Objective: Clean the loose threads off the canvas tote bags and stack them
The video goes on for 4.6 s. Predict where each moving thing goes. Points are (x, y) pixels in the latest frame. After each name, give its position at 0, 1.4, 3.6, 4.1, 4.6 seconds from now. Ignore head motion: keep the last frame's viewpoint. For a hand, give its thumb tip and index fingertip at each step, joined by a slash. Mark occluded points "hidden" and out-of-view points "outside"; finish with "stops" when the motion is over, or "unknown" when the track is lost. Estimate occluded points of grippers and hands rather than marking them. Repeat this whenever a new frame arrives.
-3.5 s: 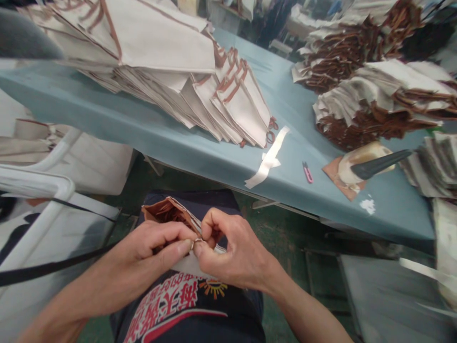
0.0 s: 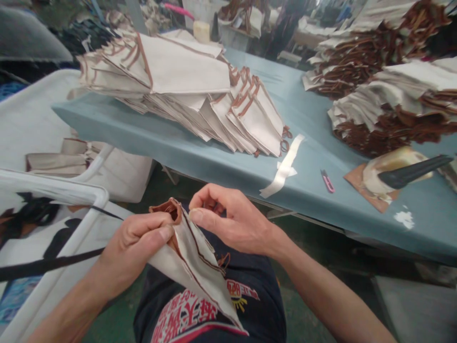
cream canvas tote bag with brown trim: (194, 267) (200, 228) (209, 224) (248, 231) (252, 228)
left hand: (174, 228)/(161, 257) (203, 227)/(205, 250) unknown
right hand: (180, 223)/(190, 221) (209, 236)/(218, 244) (213, 242)/(222, 248) (281, 199)/(280, 201) (275, 192)/(267, 191)

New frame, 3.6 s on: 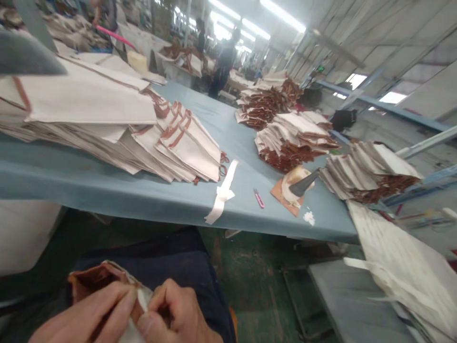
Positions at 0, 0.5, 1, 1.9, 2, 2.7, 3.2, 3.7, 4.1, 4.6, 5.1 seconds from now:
cream canvas tote bag with brown trim: (125, 295) (179, 287) (186, 279) (196, 268) (195, 269) (188, 269) (194, 262) (197, 259) (198, 264) stops
right hand: (127, 326)/(144, 327) (222, 229)/(223, 230) (215, 223)/(210, 221) (220, 235)/(212, 226) (217, 233)/(213, 223) (217, 224)/(210, 216) (220, 224)/(211, 221) (224, 233)/(214, 227) (224, 233)/(214, 224) (222, 222)/(215, 222) (223, 217)/(219, 221)

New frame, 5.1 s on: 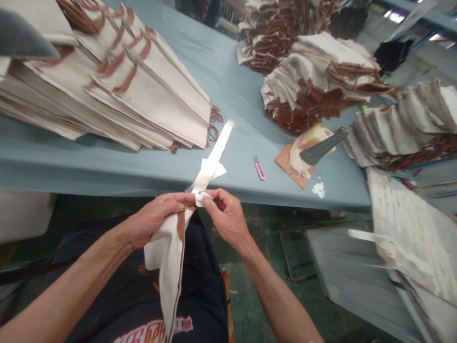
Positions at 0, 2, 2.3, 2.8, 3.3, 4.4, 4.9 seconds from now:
cream canvas tote bag with brown trim: (168, 257) (182, 231) (186, 227) (186, 230) (153, 261) outside outside
white fabric strip: (212, 164) (225, 135) (231, 127) (262, 67) (146, 59) (73, 282) outside
left hand: (186, 209)/(199, 206) (191, 190)/(200, 173) (195, 190)/(204, 170) (196, 189)/(200, 171) (178, 209)/(182, 217) (69, 277)/(69, 304) unknown
right hand: (204, 197)/(200, 201) (245, 81)/(246, 86) (248, 78)/(249, 85) (280, 29)/(271, 51) unknown

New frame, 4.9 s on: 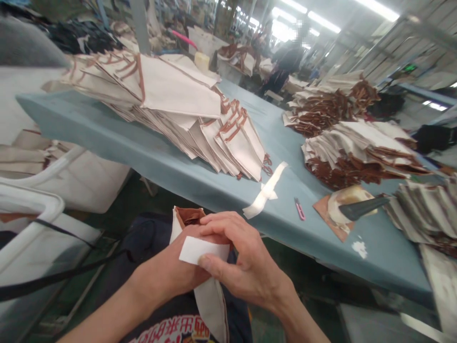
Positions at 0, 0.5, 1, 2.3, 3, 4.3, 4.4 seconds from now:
cream canvas tote bag with brown trim: (209, 279) (213, 288) (185, 252) hidden (189, 252) (179, 252) (179, 253)
white fabric strip: (204, 252) (214, 241) (214, 266) (236, 290) (215, 266) (199, 259) (198, 260)
right hand: (197, 257)/(194, 241) (208, 239)/(205, 245) (211, 247)/(210, 264) (244, 244)/(234, 258) (209, 240)/(208, 254) (197, 234)/(196, 245) (198, 234)/(196, 246)

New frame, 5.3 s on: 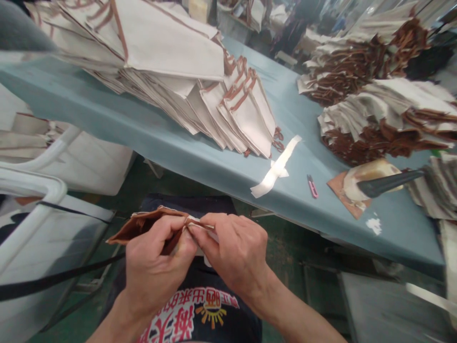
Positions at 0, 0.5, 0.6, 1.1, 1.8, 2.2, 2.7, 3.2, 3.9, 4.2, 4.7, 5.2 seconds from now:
cream canvas tote bag with brown trim: (171, 233) (180, 238) (180, 239) (180, 239) (182, 255) (193, 273) (187, 272) (186, 260) (182, 274) (180, 276) (184, 283) (202, 269)
white fabric strip: (205, 246) (194, 254) (194, 254) (192, 253) (201, 284) (195, 286) (199, 306) (195, 299) (184, 298) (193, 311) (179, 315) (195, 292)
left hand: (184, 227)/(192, 233) (182, 235)/(187, 242) (185, 235)/(186, 244) (181, 233)/(189, 240) (188, 241)/(187, 255) (187, 235)/(175, 243) (187, 235)/(191, 255) (174, 235)/(188, 240) (165, 248)/(188, 241) (170, 249)/(173, 259) (184, 243)/(156, 258) (202, 232)/(164, 260)
right hand: (191, 223)/(201, 233) (190, 227)/(187, 239) (192, 224)/(190, 237) (197, 227)/(193, 237) (187, 242)/(198, 245) (191, 224)/(198, 237) (181, 269)/(185, 221) (189, 243)/(211, 247) (187, 248)/(193, 247) (199, 256)/(193, 261) (193, 261)/(192, 267) (197, 235)/(202, 243)

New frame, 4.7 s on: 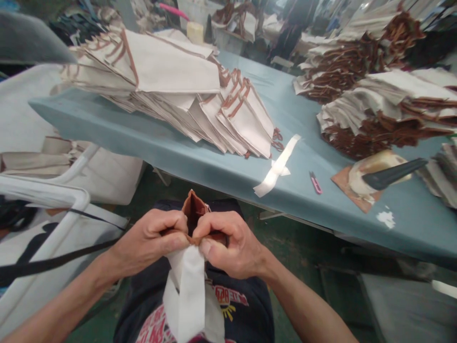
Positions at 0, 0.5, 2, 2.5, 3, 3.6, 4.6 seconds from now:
cream canvas tote bag with brown trim: (193, 267) (207, 254) (188, 259) (205, 279) (197, 263) (199, 261) (191, 269)
white fabric strip: (190, 291) (202, 274) (233, 288) (217, 278) (197, 265) (204, 284) (187, 271)
left hand: (191, 234)/(169, 248) (206, 222)/(176, 247) (184, 270)/(173, 316) unknown
right hand: (200, 248)/(199, 253) (202, 227)/(207, 234) (234, 252)/(247, 265) (188, 244)/(182, 261) (241, 233)/(234, 243) (232, 219)/(225, 222) (216, 222)/(213, 230)

